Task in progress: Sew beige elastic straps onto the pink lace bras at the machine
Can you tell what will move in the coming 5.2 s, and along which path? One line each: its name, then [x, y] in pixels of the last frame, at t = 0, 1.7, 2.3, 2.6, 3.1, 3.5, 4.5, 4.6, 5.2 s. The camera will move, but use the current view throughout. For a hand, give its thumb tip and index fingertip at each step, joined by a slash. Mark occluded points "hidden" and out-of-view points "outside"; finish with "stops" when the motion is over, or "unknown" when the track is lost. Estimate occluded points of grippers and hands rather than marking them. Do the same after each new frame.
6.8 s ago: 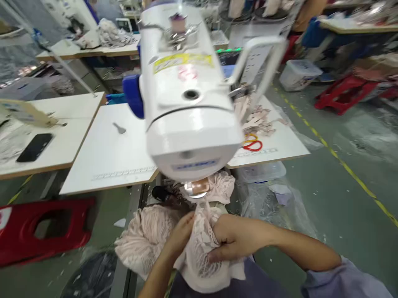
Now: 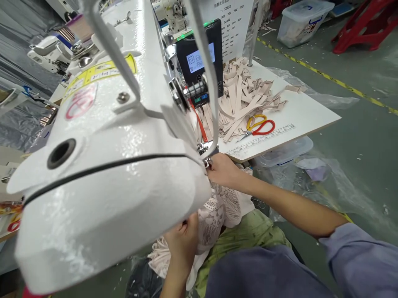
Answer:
pink lace bra: [216, 211] [230, 218] [228, 252] [234, 253] [229, 231] [241, 226] [225, 253] [228, 247] [229, 248]
beige elastic strap: hidden [287, 174] [220, 228] [220, 225] [220, 232] [220, 244] [214, 227] [216, 219] [217, 221]
left hand: [190, 206]/[197, 204] [183, 216]/[183, 214] [220, 236]/[220, 232] [218, 238]/[219, 247] [215, 250]/[221, 253] [213, 247]/[218, 257] [206, 228]/[213, 228] [207, 231]/[215, 230] [212, 229]/[216, 224]

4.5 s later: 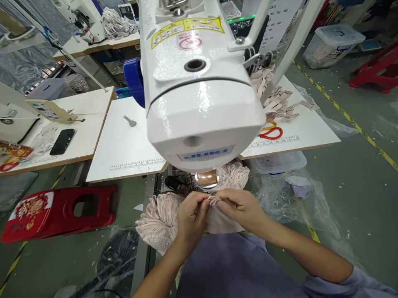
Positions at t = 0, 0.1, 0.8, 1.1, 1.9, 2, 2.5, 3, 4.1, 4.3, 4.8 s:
pink lace bra: [219, 220] [223, 216] [224, 217] [223, 218] [219, 203] [217, 206] [217, 202] hidden hidden hidden [222, 202]
left hand: [206, 199]/[212, 200] [207, 201]/[214, 201] [212, 199]/[216, 197] [215, 198]/[215, 203] [195, 190]/[204, 181] [197, 191]/[204, 180] [197, 190]/[208, 181] [204, 187]/[209, 176] [204, 189]/[208, 175] [198, 188]/[205, 175] [211, 203]/[208, 195]
right hand: [219, 198]/[214, 203] [222, 191]/[218, 197] [221, 199]/[223, 209] [221, 200]/[219, 207] [210, 178]/[211, 180] [210, 179]/[207, 176] [219, 183]/[216, 170] [216, 169]/[205, 161] [216, 166]/[204, 157] [213, 167]/[203, 160] [223, 193]/[229, 201]

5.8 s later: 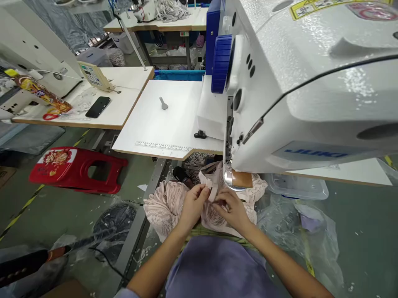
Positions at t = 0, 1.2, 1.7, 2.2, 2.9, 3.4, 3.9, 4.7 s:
pink lace bra: [218, 215] [244, 217] [241, 219] [235, 222] [231, 218] [232, 215] [243, 217] [265, 210]
red and yellow scissors: hidden [313, 154] [302, 210] [248, 215] [244, 218] [256, 222] [302, 150] hidden
beige elastic strap: [213, 192] [226, 193] [226, 194] [226, 195] [223, 190] [218, 179] [218, 187] hidden
left hand: [210, 186]/[212, 191] [228, 195]/[225, 205] [230, 193]/[230, 202] [228, 198]/[229, 206] [225, 190]/[223, 202] [213, 186]/[215, 193] [213, 187]/[217, 190] [245, 193]/[244, 188]
right hand: [216, 201]/[214, 200] [309, 158]/[306, 143] [299, 212]/[292, 201] [247, 218]/[241, 206] [241, 221]/[237, 206] [254, 224]/[247, 213] [297, 156]/[291, 153] [257, 173]/[260, 177]

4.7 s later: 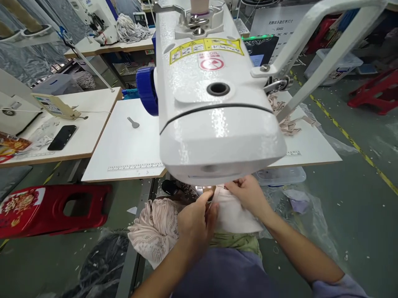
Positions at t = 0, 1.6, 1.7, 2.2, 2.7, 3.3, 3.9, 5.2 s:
pink lace bra: [233, 215] [230, 208] [226, 208] [227, 200] [233, 198] [238, 222] [212, 237] [241, 269]
left hand: [213, 202]/[214, 196] [198, 196]/[198, 189] [198, 197]/[199, 191] [205, 193]/[204, 192] [212, 193]/[210, 188] [210, 208]/[215, 203] [178, 227]/[172, 221] [232, 250]/[219, 231]

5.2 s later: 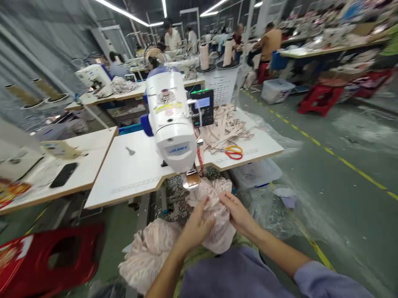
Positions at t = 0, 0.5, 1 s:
pink lace bra: [216, 222] [212, 212] [201, 212]
beige elastic strap: hidden [216, 132] [206, 185]
left hand: [208, 209]/[202, 206] [209, 191]/[204, 206] [200, 197]/[195, 208]
right hand: [219, 196]/[223, 205] [213, 132]/[216, 134] [205, 192]/[204, 198]

